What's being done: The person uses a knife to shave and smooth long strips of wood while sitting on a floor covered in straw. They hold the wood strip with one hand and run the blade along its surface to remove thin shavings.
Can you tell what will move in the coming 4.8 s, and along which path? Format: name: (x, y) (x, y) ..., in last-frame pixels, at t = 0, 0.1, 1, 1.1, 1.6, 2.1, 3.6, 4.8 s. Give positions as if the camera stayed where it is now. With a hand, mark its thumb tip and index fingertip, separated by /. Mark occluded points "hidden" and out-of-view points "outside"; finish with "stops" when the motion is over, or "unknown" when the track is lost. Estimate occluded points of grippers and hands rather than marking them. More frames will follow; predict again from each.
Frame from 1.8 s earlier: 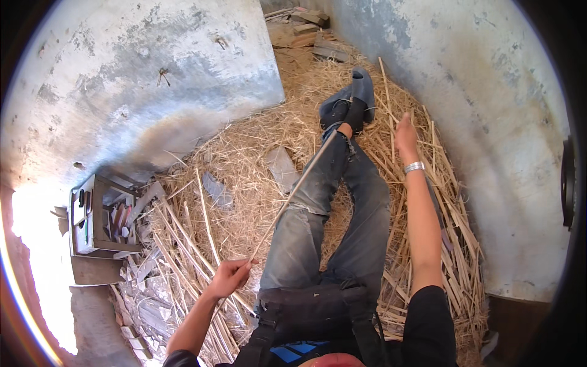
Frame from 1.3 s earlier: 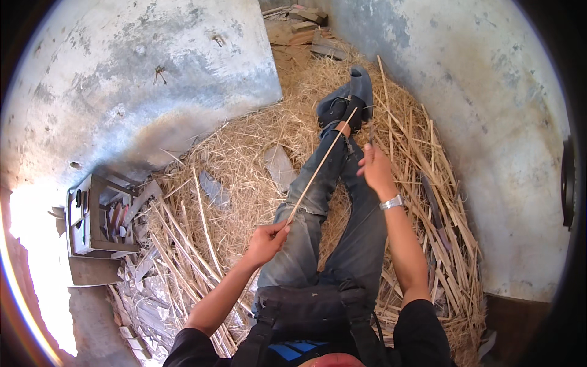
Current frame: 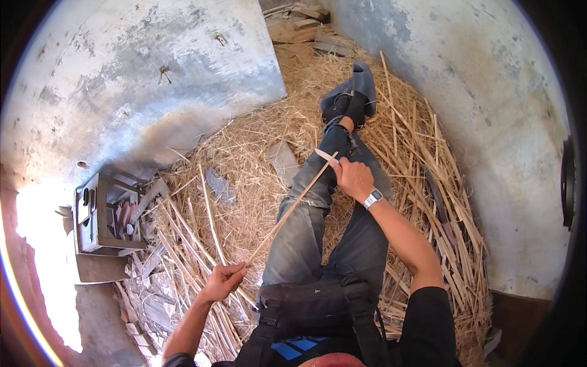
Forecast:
long thin wood strip: (284, 217) (288, 220) (314, 197) (314, 198) (303, 205) (285, 229) (312, 193) (311, 191)
knife with pink handle: (331, 160) (359, 140) (313, 207) (313, 208) (313, 198) (397, 139) (324, 171) (323, 190)
left hand: (244, 272)/(251, 269) (235, 277)/(240, 276) (305, 213)/(314, 216) (304, 214)/(313, 216) (277, 246)/(285, 247) (240, 281)/(248, 279) (305, 207)/(312, 210) (307, 207)/(314, 208)
right hand: (333, 165)/(344, 171) (361, 144)/(364, 149) (315, 205)/(327, 213) (315, 205)/(326, 213) (316, 204)/(328, 207) (394, 139)/(396, 154) (329, 172)/(334, 183) (320, 201)/(327, 202)

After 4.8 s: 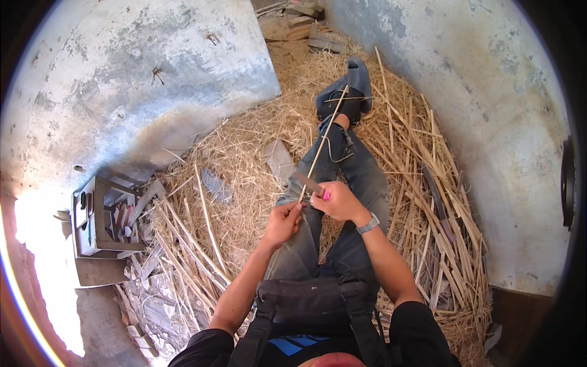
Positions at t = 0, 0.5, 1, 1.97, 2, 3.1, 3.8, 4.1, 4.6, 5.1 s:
long thin wood strip: (304, 190) (306, 182) (304, 182) (303, 186) (301, 187) (293, 209) (293, 213) (289, 220) (289, 212) (288, 218)
knife with pink handle: (316, 188) (330, 148) (328, 149) (329, 169) (319, 182) (360, 135) (360, 147) (354, 148) (332, 153) (310, 183)
left hand: (300, 206)/(307, 207) (299, 205)/(306, 206) (296, 204)/(304, 205) (293, 207)/(302, 207) (293, 207)/(303, 207) (262, 260)/(270, 261) (246, 263)/(253, 266) (247, 274)/(254, 276) (278, 235)/(282, 228) (276, 244)/(274, 236)
right hand: (313, 200)/(320, 201) (324, 154)/(331, 156) (322, 153)/(327, 154) (332, 174)/(338, 182) (317, 184)/(327, 191) (363, 141)/(363, 152) (361, 150)/(367, 164) (349, 151)/(351, 161) (329, 158)/(333, 167) (314, 182)/(329, 191)

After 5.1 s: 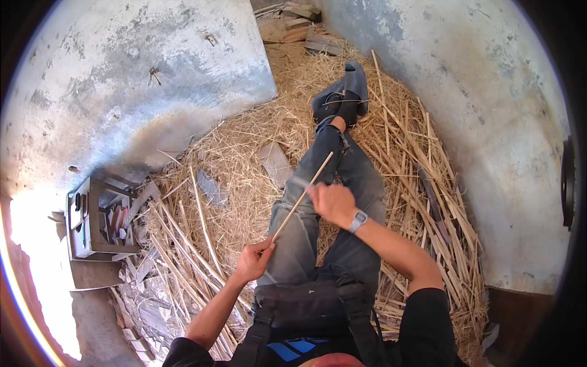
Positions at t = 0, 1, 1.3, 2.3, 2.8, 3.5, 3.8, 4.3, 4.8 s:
long thin wood strip: (285, 221) (283, 225) (290, 220) (287, 223) (293, 215) (290, 218) (292, 220) (296, 213) (303, 201)
knife with pink handle: (307, 186) (336, 166) (315, 182) (337, 156) (347, 154) (332, 148) (321, 162) (316, 196) (310, 212)
left hand: (273, 247)/(271, 239) (263, 258)/(268, 256) (274, 241)/(282, 245) (263, 256)/(273, 262) (272, 249)/(281, 244) (266, 249)/(276, 248) (269, 252)/(278, 249) (276, 241)/(284, 239) (290, 223)/(299, 221)
right hand: (312, 185)/(326, 194) (338, 170)/(347, 181) (318, 186)/(330, 196) (326, 162)/(325, 170) (330, 163)/(328, 163) (333, 150)/(339, 161) (325, 164)/(330, 174) (319, 199)/(325, 209) (313, 214)/(320, 227)

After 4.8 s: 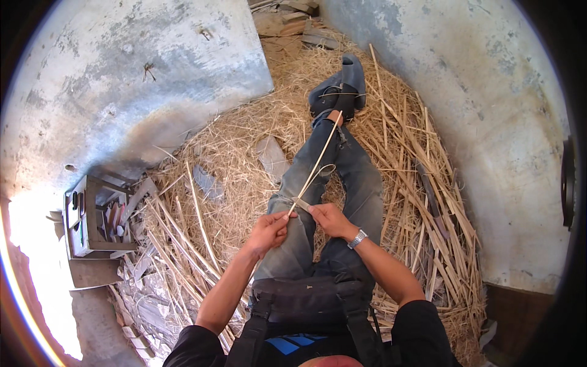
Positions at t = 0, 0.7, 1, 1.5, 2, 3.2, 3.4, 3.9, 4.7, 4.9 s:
long thin wood strip: (300, 195) (305, 194) (304, 180) (290, 183) (304, 160) (303, 186) (303, 187) (306, 182) stops
knife with pink handle: (306, 206) (303, 218) (331, 186) (313, 191) (354, 173) (319, 164) (309, 182) (319, 183) (317, 193) (333, 174)
left hand: (287, 218)/(296, 216) (289, 223)/(296, 220) (286, 219)/(292, 212) (283, 210)/(282, 201) (286, 204)/(287, 198) (286, 220)/(284, 216) (287, 218)/(286, 216) (290, 215)/(287, 212) (287, 215)/(285, 210) (283, 223)/(282, 218)
right hand: (309, 209)/(317, 222) (314, 207)/(320, 224) (330, 191)/(329, 206) (301, 200)/(311, 208) (338, 182)/(347, 171) (322, 164)/(323, 173) (314, 184)/(316, 192) (322, 186)/(324, 203) (306, 203)/(312, 200) (317, 183)/(325, 178)

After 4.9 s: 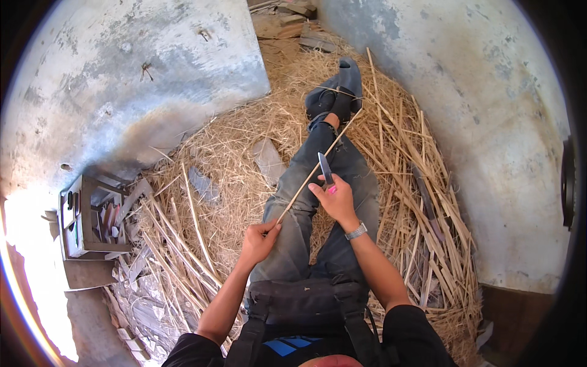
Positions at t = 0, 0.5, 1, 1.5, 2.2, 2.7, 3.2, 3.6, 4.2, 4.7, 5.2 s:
long thin wood strip: (303, 186) (291, 203) (293, 203) (301, 191) (296, 193) (306, 189) (307, 190) (310, 180) (304, 174) (300, 187) (300, 188)
knife with pink handle: (328, 177) (330, 157) (317, 167) (302, 194) (315, 160) (316, 189) (353, 150) (345, 153) (315, 174) (324, 155) (311, 171)
left hand: (279, 226)/(278, 221) (256, 249)/(262, 250) (262, 248)/(268, 251) (279, 224)/(286, 226) (273, 224)/(283, 226) (280, 226)/(288, 228) (265, 249)/(273, 249) (271, 239)/(279, 238) (284, 221)/(292, 216) (283, 222)/(282, 211) (286, 219)/(286, 208)
right hand: (313, 186)/(321, 181) (333, 159)/(327, 168) (320, 170)/(322, 180) (306, 194)/(310, 205) (318, 162)/(320, 173) (311, 195)/(314, 203) (337, 153)/(334, 157) (326, 160)/(325, 163) (301, 185)/(303, 185) (326, 159)/(328, 146) (315, 175)/(312, 164)

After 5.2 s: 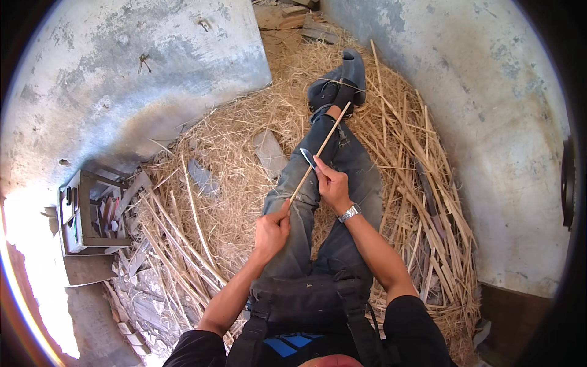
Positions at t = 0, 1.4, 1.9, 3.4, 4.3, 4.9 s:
long thin wood strip: (302, 182) (310, 169) (310, 175) (290, 192) (307, 167) (304, 188)
knife with pink handle: (313, 164) (313, 181) (338, 155) (316, 169) (328, 166) (370, 146)
left hand: (287, 214)/(288, 203) (298, 199)/(295, 187) (284, 216)/(283, 206) (265, 229)/(270, 216) (292, 195)/(290, 187) (265, 226)/(265, 221)
right hand: (317, 169)/(315, 157) (301, 189)/(304, 188) (324, 160)/(321, 164) (322, 172)/(325, 185) (319, 171)/(318, 175) (355, 141)/(350, 149)

